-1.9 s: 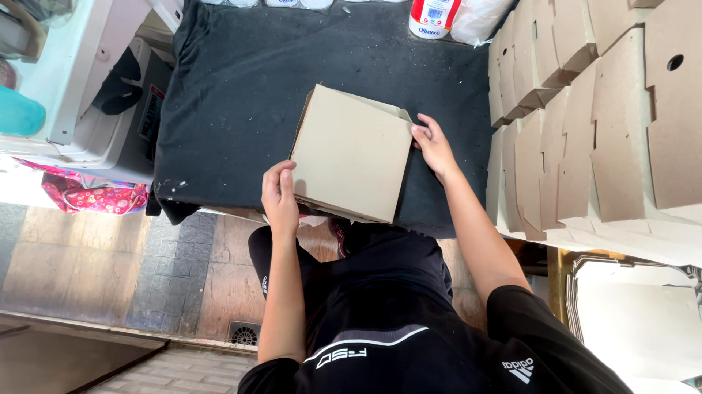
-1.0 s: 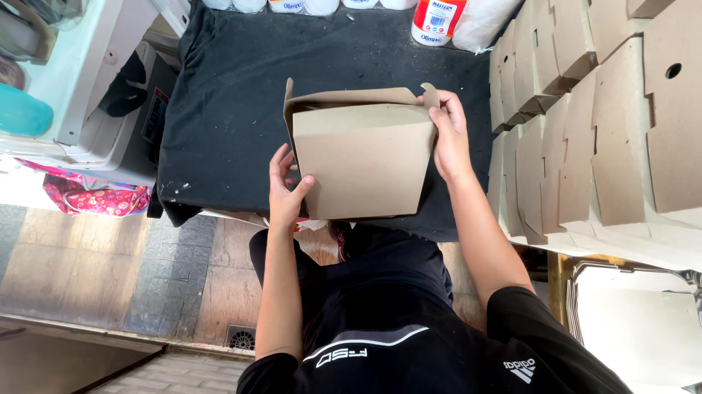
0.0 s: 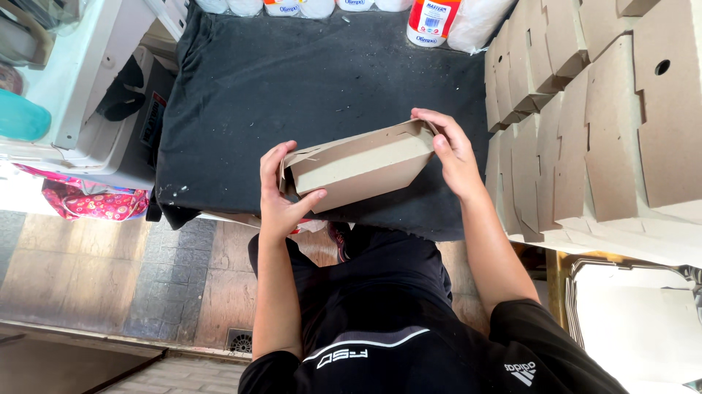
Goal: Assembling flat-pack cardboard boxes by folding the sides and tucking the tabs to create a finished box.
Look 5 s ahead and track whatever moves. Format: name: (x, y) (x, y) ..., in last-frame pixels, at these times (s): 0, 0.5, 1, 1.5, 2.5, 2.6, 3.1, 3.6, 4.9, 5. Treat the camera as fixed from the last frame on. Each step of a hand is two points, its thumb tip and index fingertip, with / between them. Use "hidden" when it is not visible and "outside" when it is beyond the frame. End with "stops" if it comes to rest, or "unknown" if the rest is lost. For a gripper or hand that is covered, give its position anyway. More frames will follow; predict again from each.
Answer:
brown cardboard pizza box: (360, 164) (351, 163) (352, 161) (349, 155) (347, 154) (350, 157) (353, 159) (350, 164) (351, 171) (352, 170)
left hand: (328, 189)/(286, 146) (315, 169)/(259, 134) (307, 177)/(308, 153) (305, 176)/(306, 139) (316, 195)/(327, 179) (316, 190)/(324, 175) (315, 174)/(308, 157) (283, 161)/(255, 135) (302, 159)/(282, 132) (307, 160)/(285, 132)
right hand: (437, 133)/(418, 115) (419, 135)/(419, 116) (426, 127)/(415, 109) (419, 136)/(410, 122) (420, 124)/(411, 122) (422, 123)/(412, 124) (427, 130)/(415, 131) (424, 127)/(425, 120) (422, 134)/(406, 139) (422, 135)/(406, 140)

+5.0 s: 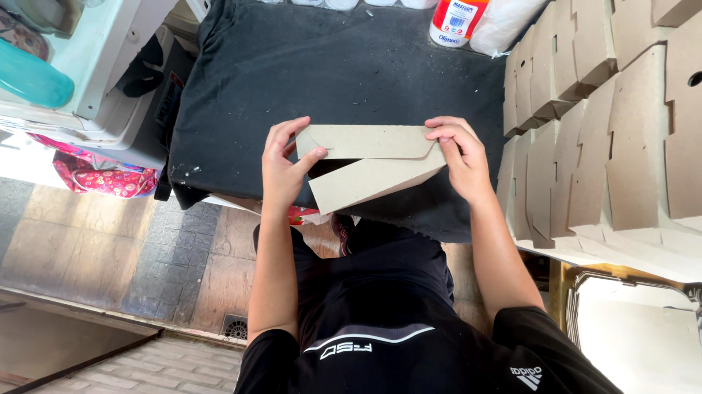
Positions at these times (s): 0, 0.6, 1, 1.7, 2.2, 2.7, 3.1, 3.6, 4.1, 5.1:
brown cardboard pizza box: (371, 162) (373, 162) (376, 159) (376, 159) (374, 159) (373, 161) (372, 163) (373, 155) (364, 125) (405, 179)
left hand: (326, 149)/(306, 119) (315, 226)/(304, 129) (338, 210)/(311, 138) (342, 214)/(322, 141) (340, 205)/(328, 152) (340, 210)/(326, 149) (339, 213)/(325, 144) (340, 178)/(298, 121) (338, 188)/(312, 152) (354, 212)/(323, 161)
right hand: (444, 132)/(427, 136) (449, 125)/(433, 128) (436, 146)/(433, 121) (423, 150)/(424, 127) (424, 148)/(424, 125) (421, 149)/(422, 126) (418, 153)/(415, 128) (419, 155)/(435, 108) (407, 160)/(412, 140) (446, 170)/(459, 132)

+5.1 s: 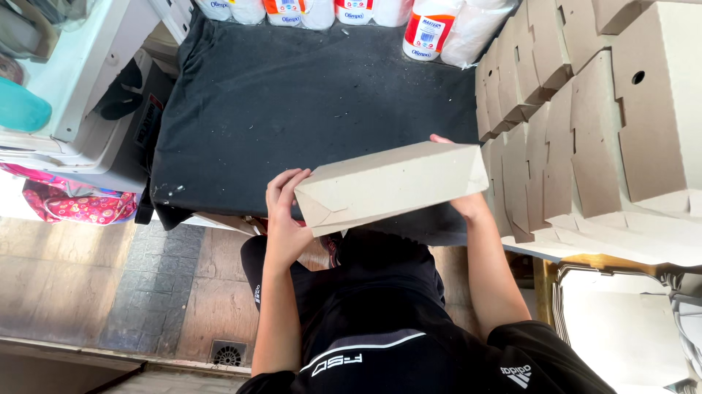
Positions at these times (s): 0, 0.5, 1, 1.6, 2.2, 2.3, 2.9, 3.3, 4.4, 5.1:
brown cardboard pizza box: (389, 186) (404, 157) (619, 135) outside (697, 83) stops
left hand: (342, 221)/(309, 173) (343, 209)/(312, 184) (454, 179)/(429, 143) (674, 120)/outside (572, 159)/(628, 134) (531, 171)/(564, 139) (336, 173)/(338, 158) (322, 178)/(343, 170) (368, 194)/(358, 170) (394, 190)/(383, 183)
right hand: (427, 176)/(436, 140) (441, 184)/(447, 150) (447, 193)/(454, 162) (452, 204)/(451, 196) (446, 197)/(454, 173) (444, 197)/(453, 169) (438, 173)/(424, 160) (445, 174)/(420, 165) (408, 197)/(399, 179) (413, 181)/(409, 158)

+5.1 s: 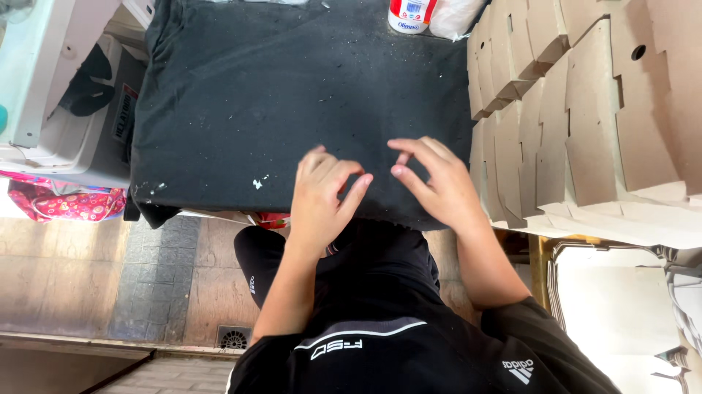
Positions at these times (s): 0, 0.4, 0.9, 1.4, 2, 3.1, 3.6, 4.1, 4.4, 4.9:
brown cardboard pizza box: (684, 66) (684, 66) (684, 66) (684, 66) outside (455, 132) (387, 117) (377, 124) (368, 126) (341, 114)
left hand: (375, 180)/(363, 173) (392, 206)/(384, 209) (463, 213)/(468, 206) (594, 119)/outside outside (387, 233)/(364, 211) (378, 192)/(344, 166) (375, 197)/(346, 160) (353, 188)/(325, 154) (284, 167)/(273, 149)
right hand: (394, 170)/(388, 145) (409, 193)/(404, 183) (464, 197)/(458, 183) (488, 209)/(475, 197) (480, 206)/(474, 186) (428, 206)/(433, 173) (390, 200)/(392, 164) (367, 201)/(382, 163) (377, 186)/(393, 154) (406, 166)/(405, 147)

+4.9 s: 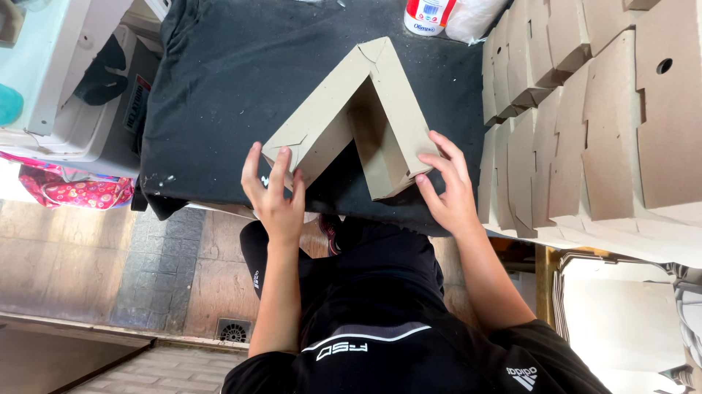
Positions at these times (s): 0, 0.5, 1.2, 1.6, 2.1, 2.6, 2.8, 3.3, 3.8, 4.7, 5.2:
brown cardboard pizza box: (356, 118) (339, 120) (343, 119) (347, 122) (335, 120) (342, 121) (342, 122) (345, 123) (334, 127) (355, 146) (355, 132)
left hand: (296, 168)/(286, 150) (393, 191)/(390, 188) (386, 182)/(394, 185) (392, 200)/(390, 178) (375, 203)/(375, 194) (376, 200)/(383, 191) (376, 200)/(382, 192) (379, 202)/(387, 199) (386, 209)/(395, 208) (404, 235)/(409, 188) (381, 198)/(381, 195)
right hand: (419, 172)/(419, 154) (399, 185)/(398, 165) (401, 188)/(402, 163) (393, 197)/(417, 157) (384, 212)/(400, 174) (383, 212)/(401, 176) (382, 214)/(399, 178) (382, 215)/(398, 180) (380, 225)/(399, 173) (377, 213)/(398, 175) (383, 204)/(406, 169)

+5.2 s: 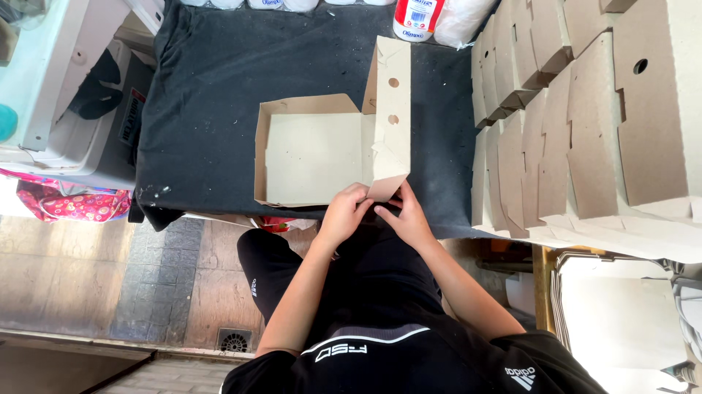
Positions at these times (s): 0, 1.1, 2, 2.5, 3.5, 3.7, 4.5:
brown cardboard pizza box: (346, 137) (368, 138) (372, 142) (376, 141) (345, 150) (342, 150) (335, 151)
left hand: (373, 201)/(373, 198) (387, 198)/(392, 193) (377, 104)/(377, 94) (381, 102)/(379, 101) (354, 99)/(359, 98) (363, 108)/(371, 93) (394, 131)/(389, 110)
right hand: (376, 207)/(398, 171) (377, 199)/(403, 177) (382, 212)/(397, 182) (383, 216)/(387, 191) (436, 196)/(478, 159) (444, 182)/(461, 156) (445, 190)/(443, 177)

